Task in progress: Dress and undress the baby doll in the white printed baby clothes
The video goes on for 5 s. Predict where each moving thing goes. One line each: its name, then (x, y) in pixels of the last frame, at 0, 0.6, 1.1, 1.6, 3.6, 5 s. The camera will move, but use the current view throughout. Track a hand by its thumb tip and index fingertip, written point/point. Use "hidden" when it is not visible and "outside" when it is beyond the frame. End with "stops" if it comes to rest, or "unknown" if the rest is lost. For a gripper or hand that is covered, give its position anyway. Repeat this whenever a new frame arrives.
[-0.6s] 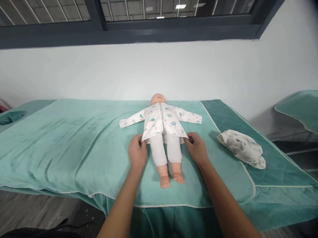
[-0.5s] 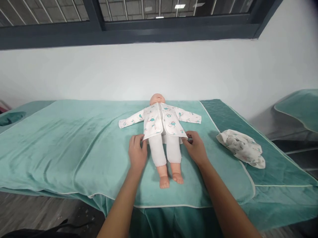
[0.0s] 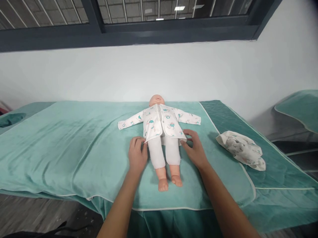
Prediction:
left hand: (145, 143)/(146, 143) (144, 145)/(145, 146) (140, 140)/(143, 142) (137, 138)/(140, 142) (145, 113)/(153, 114) (120, 121)/(122, 116)
right hand: (182, 141)/(183, 132) (179, 141)/(175, 136) (177, 126)/(174, 126) (159, 108)/(158, 108) (176, 117)/(171, 116) (197, 119)/(198, 116)

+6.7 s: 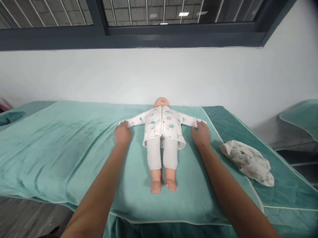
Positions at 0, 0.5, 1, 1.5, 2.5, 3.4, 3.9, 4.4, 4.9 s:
white printed baby shirt: (162, 124) (162, 124) (162, 124) (162, 124) (159, 127) (162, 137) stops
white printed baby pants: (248, 161) (248, 161) (252, 171) (201, 199) (151, 188) (139, 185) (137, 191) (144, 205) (172, 206)
left hand: (127, 129)/(130, 123) (130, 135)/(133, 128) (153, 151)/(156, 140) (204, 169)/(186, 135) (161, 141)/(157, 133) (126, 134)/(125, 139) (123, 73)/(127, 110) unknown
right hand: (193, 128)/(195, 122) (209, 154)/(209, 145) (234, 158)/(231, 156) unknown

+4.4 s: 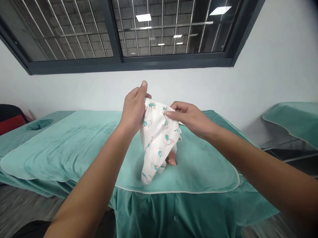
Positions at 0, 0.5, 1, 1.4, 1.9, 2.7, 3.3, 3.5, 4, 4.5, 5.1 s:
white printed baby pants: (159, 138) (170, 138) (170, 147) (164, 142) (164, 142) (164, 144) (167, 147) (168, 146) (166, 144) (165, 146) (166, 154)
left hand: (147, 79)/(151, 96) (180, 113)/(172, 116) (181, 127)/(178, 126) (166, 115)/(171, 116) (169, 123)/(171, 121) (165, 121)/(169, 123) (171, 128)/(173, 130) (170, 126)/(172, 126) (173, 126)/(172, 128) (171, 127)/(172, 130) (174, 143)/(172, 144)
right hand: (165, 113)/(171, 117) (175, 94)/(179, 102) (176, 99)/(172, 110) (166, 121)/(165, 124) (166, 131)/(161, 133) (165, 127)/(160, 128) (174, 127)/(168, 126) (175, 127)/(168, 126) (179, 123)/(168, 129) (172, 127)/(168, 125) (176, 142)/(171, 144)

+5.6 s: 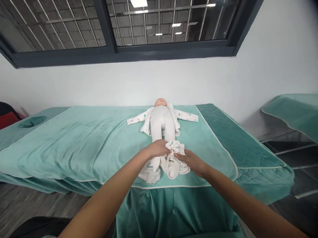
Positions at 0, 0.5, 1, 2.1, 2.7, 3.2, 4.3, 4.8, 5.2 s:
white printed baby pants: (166, 163) (166, 163) (167, 158) (163, 143) (158, 148) (158, 149) (158, 145) (164, 142) (161, 141)
right hand: (173, 154)/(170, 153) (175, 151)/(172, 148) (179, 143)/(178, 143) (175, 127)/(175, 127) (160, 133)/(161, 132) (164, 137)/(163, 133) (158, 131)/(163, 135) (161, 129)/(160, 128) (159, 132)/(158, 134)

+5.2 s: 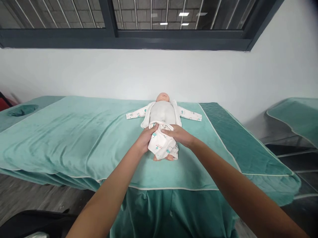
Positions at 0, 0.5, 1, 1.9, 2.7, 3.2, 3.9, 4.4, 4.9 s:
white printed baby pants: (163, 141) (164, 147) (166, 150) (162, 156) (162, 151) (162, 145) (162, 142) (163, 142) (162, 145)
left hand: (162, 125)/(162, 128) (164, 132)/(164, 134) (162, 145)/(158, 144) (156, 157)/(155, 156) (152, 138)/(152, 142) (152, 125)/(149, 134) (147, 123)/(146, 132) (146, 124)/(144, 132) (145, 116)/(143, 116)
right hand: (161, 131)/(160, 133) (160, 134)/(161, 136) (159, 140)/(161, 140) (162, 144)/(161, 143) (164, 144)/(165, 139) (163, 137)/(163, 135) (161, 133)/(162, 132) (177, 115)/(178, 119) (177, 115)/(178, 117)

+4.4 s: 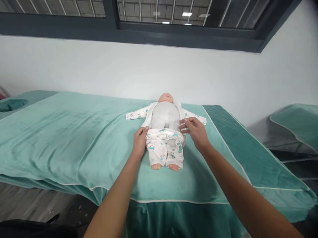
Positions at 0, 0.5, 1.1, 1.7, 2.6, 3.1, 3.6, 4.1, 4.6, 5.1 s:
white printed baby pants: (165, 147) (164, 151) (164, 151) (164, 151) (163, 151) (166, 157) (165, 154) (165, 144) (166, 141) (165, 143)
left hand: (148, 127)/(145, 135) (146, 117)/(144, 117) (140, 109)/(138, 113) (134, 118)/(132, 119) (155, 129)/(153, 130) (154, 144)/(152, 143) (154, 134)/(149, 135) (150, 120)/(146, 124) (150, 111)/(147, 114) (153, 111)/(151, 115)
right hand: (184, 119)/(184, 123) (181, 118)/(182, 119) (181, 119)/(182, 121) (196, 121)/(198, 118) (179, 139)/(181, 141) (181, 145)/(183, 143) (181, 144)/(183, 143) (184, 123)/(186, 126) (181, 111)/(183, 114) (178, 113)/(179, 115)

